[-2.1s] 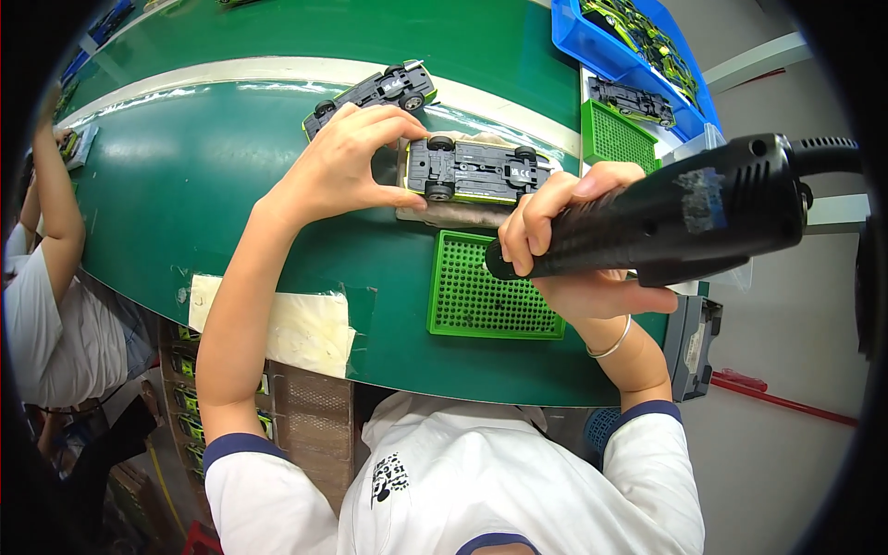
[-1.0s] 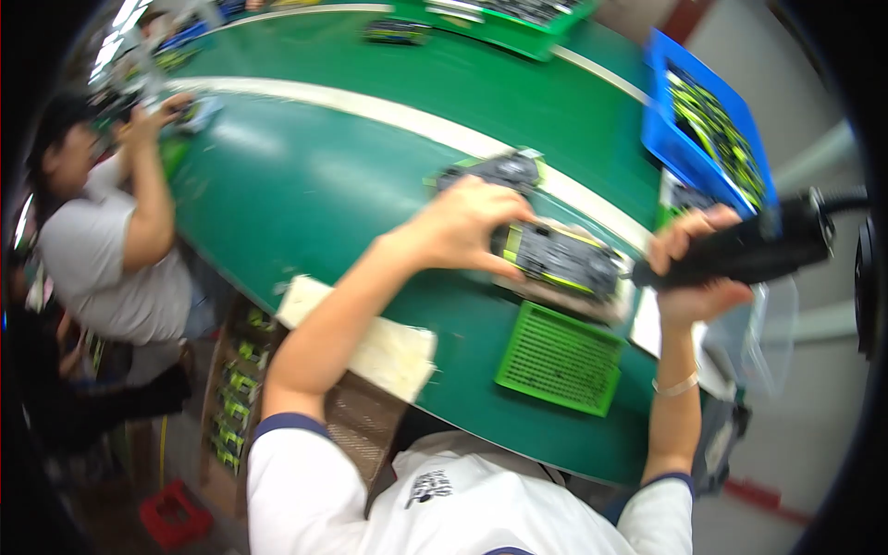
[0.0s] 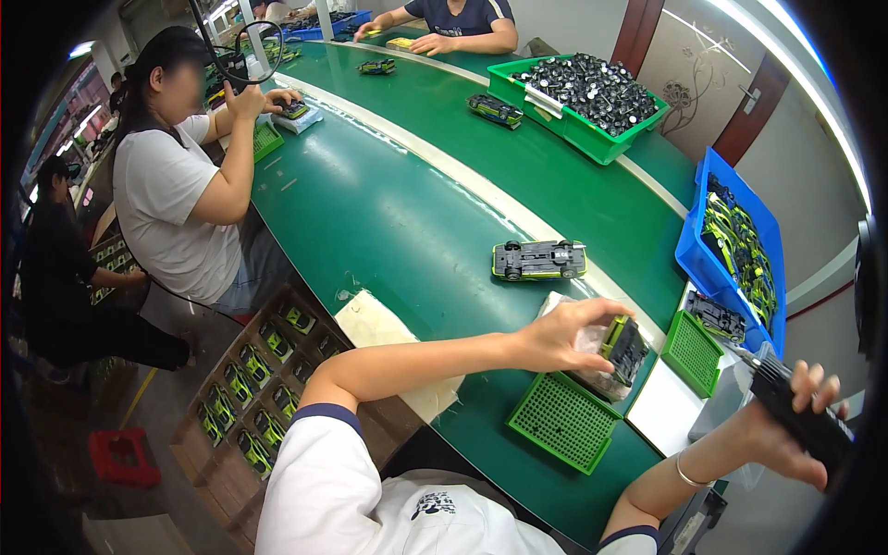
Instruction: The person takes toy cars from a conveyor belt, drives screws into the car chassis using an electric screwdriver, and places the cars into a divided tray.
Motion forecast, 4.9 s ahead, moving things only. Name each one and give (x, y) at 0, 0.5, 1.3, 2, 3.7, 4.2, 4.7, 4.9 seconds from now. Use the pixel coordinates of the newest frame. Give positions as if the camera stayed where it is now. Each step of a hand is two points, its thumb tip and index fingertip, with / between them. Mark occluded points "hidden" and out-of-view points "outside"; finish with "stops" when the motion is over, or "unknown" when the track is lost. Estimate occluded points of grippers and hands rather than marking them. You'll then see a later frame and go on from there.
black electric screwdriver: (802, 413) (804, 411) (806, 407) (799, 390) hidden hidden (803, 416) (805, 407)
lime green and black toy car: (620, 350) (334, 172) (556, 223) (385, 195) (230, 404) (341, 444) (364, 434) (364, 434)
left hand: (604, 365)/(627, 309) (344, 191)/(353, 157) (531, 233)/(548, 193) (365, 213)/(379, 170) (251, 393)/(207, 373) (352, 427)/(319, 421) (451, 291)/(441, 252) (527, 275)/(538, 244)

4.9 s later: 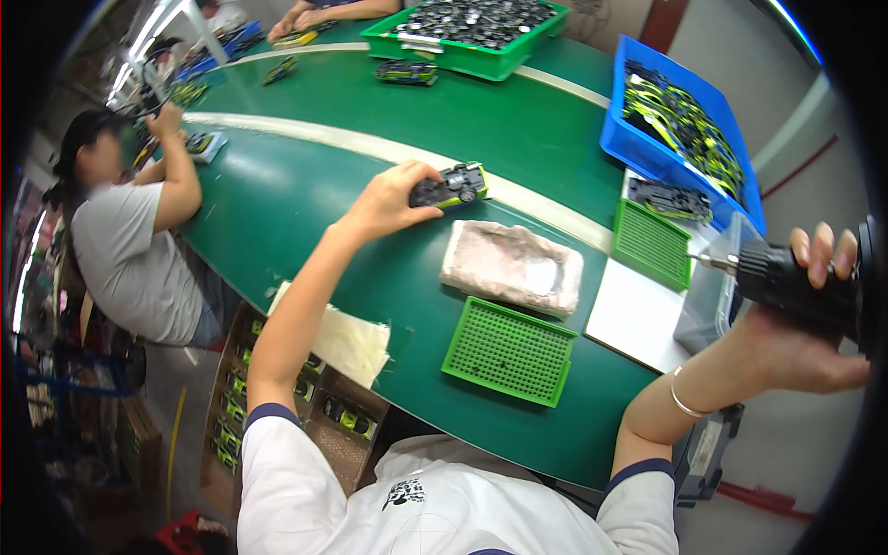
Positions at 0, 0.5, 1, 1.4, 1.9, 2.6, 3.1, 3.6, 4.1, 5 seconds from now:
black electric screwdriver: (805, 284) (748, 265) (636, 285) (627, 288) (617, 292) (498, 118) (493, 127) (584, 255) (563, 251) (680, 209)
lime green and black toy car: (444, 187) (516, 258) (518, 257) (515, 257) (512, 255) (508, 258) (503, 260) (512, 253) (509, 251) (513, 259)
left hand: (435, 214)/(435, 178) (495, 273)/(519, 249) (499, 272)/(522, 246) (496, 271)/(516, 232) (477, 285)/(511, 213) (472, 277)/(490, 231) (473, 277)/(488, 231) (478, 274)/(502, 222) (477, 275)/(500, 226) (469, 281)/(497, 227)

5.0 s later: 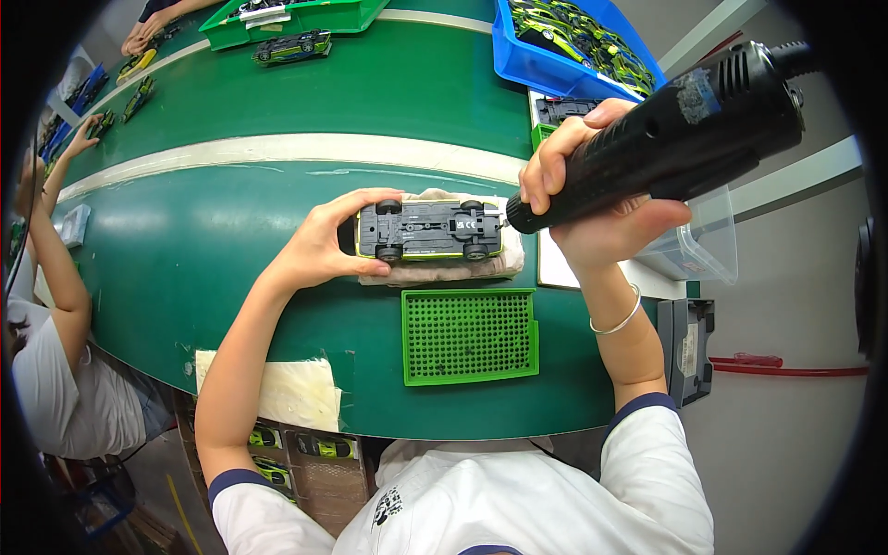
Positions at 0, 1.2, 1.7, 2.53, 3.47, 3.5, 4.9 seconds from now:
black electric screwdriver: (659, 143) (681, 164) (657, 172) (696, 208) (619, 122) (619, 120) (698, 134)
left hand: (389, 273)/(399, 198) (502, 312)/(495, 293) (483, 312)/(489, 307) (482, 316)/(499, 294) (447, 256)/(482, 225) (447, 257)/(482, 225) (417, 261)/(421, 164)
right hand: (701, 231)/(576, 111) (780, 228)/(671, 97) (767, 207)/(604, 85) (812, 329)/(631, 100) (650, 190)/(539, 111) (650, 188)/(538, 112) (758, 208)/(627, 81)

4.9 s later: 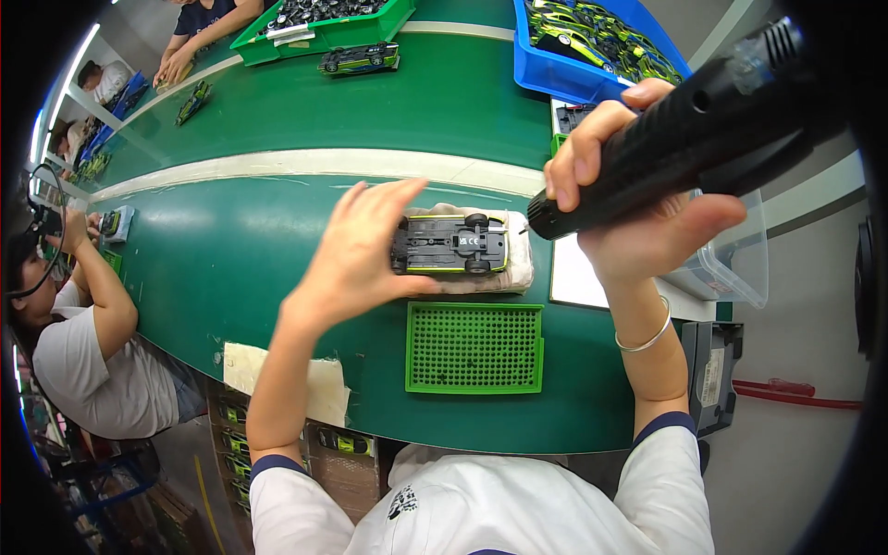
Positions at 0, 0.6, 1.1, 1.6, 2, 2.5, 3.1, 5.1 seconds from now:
black electric screwdriver: (687, 139) (712, 149) (708, 151) (720, 161) (718, 161) (711, 159) (740, 180) (714, 186)
lime green and black toy car: (444, 244) (438, 249) (440, 248) (439, 248) (439, 247) (432, 246) (456, 228) (184, 404)
left hand: (425, 275)/(425, 183) (460, 224)/(461, 215) (465, 226)/(460, 214) (467, 227)/(464, 214) (466, 220)/(462, 217) (401, 278)/(416, 201) (418, 261)/(390, 180) (196, 422)/(153, 396)
right hand: (761, 226)/(608, 85) (810, 248)/(715, 75) (779, 246)/(734, 112) (799, 204)/(652, 66) (763, 247)/(707, 180) (780, 247)/(749, 116) (828, 286)/(782, 115) (811, 204)/(760, 129)

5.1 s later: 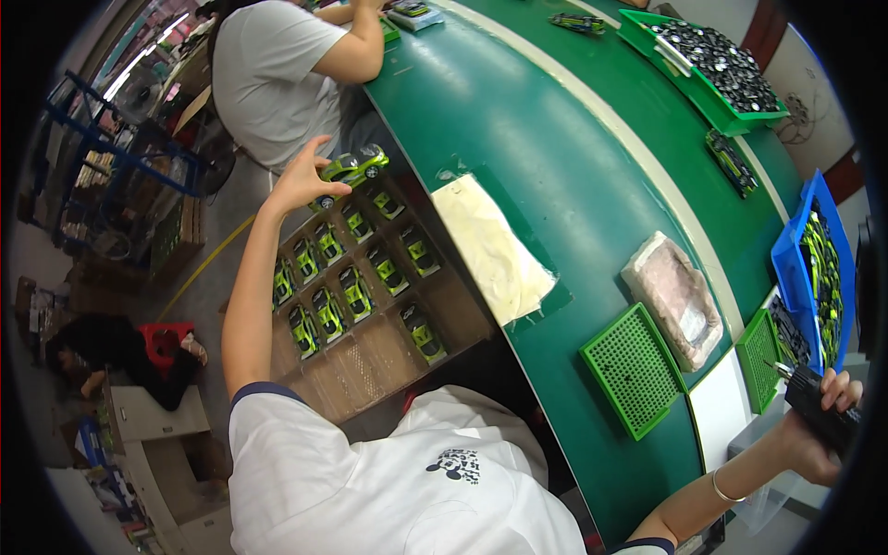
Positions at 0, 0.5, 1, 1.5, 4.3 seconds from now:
black electric screwdriver: (821, 409) (831, 426) (832, 435) (830, 435) (825, 450)
lime green and black toy car: (348, 172) (516, 113) (518, 112) (429, 116) hidden
left hand: (348, 192)/(330, 137) (511, 128)/(511, 59) (494, 129)/(498, 65) (427, 133)/(443, 81) (476, 145)/(467, 132)

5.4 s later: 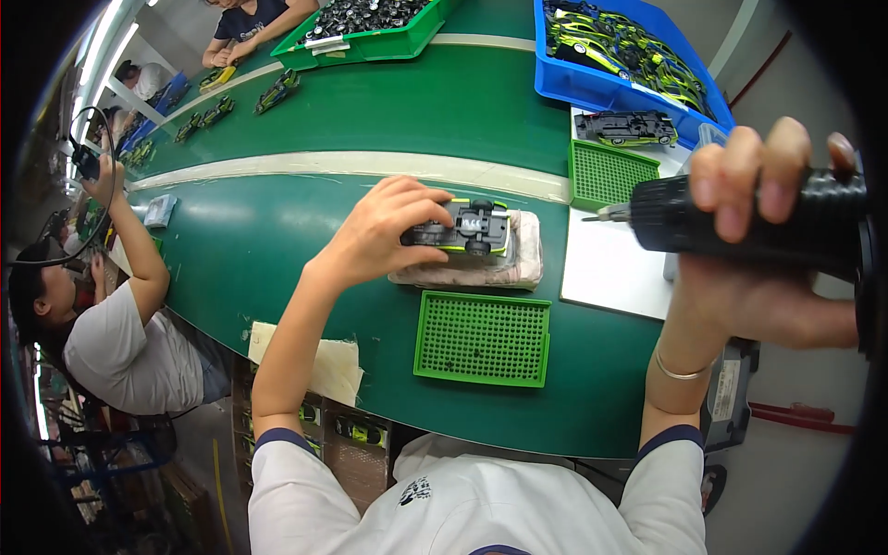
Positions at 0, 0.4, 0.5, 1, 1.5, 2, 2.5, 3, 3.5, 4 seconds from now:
black electric screwdriver: (749, 219) (641, 241) (617, 242) (583, 249) (580, 252) (340, 122) (337, 129) (377, 139) (601, 284) (557, 274)
lime green and black toy car: (455, 228) (449, 245) (445, 245) (438, 245) (440, 241) (433, 250) (422, 250) (431, 247) (445, 244) (447, 245)
left hand: (433, 254)/(435, 220) (446, 270)/(452, 223) (441, 269)/(444, 203) (412, 281)/(434, 205) (409, 279)/(431, 204) (412, 280)/(424, 216) (409, 277)/(418, 225) (415, 272)/(423, 208) (438, 279)/(453, 248) (432, 275)/(436, 224)
right hand: (845, 320)/(794, 139) (721, 354)/(592, 182) (660, 343)/(551, 207) (611, 329)/(527, 228) (702, 416)/(545, 143) (324, 170)/(344, 117) (323, 196)/(342, 145) (471, 222)/(354, 112) (696, 420)/(577, 216) (598, 387)/(500, 246)

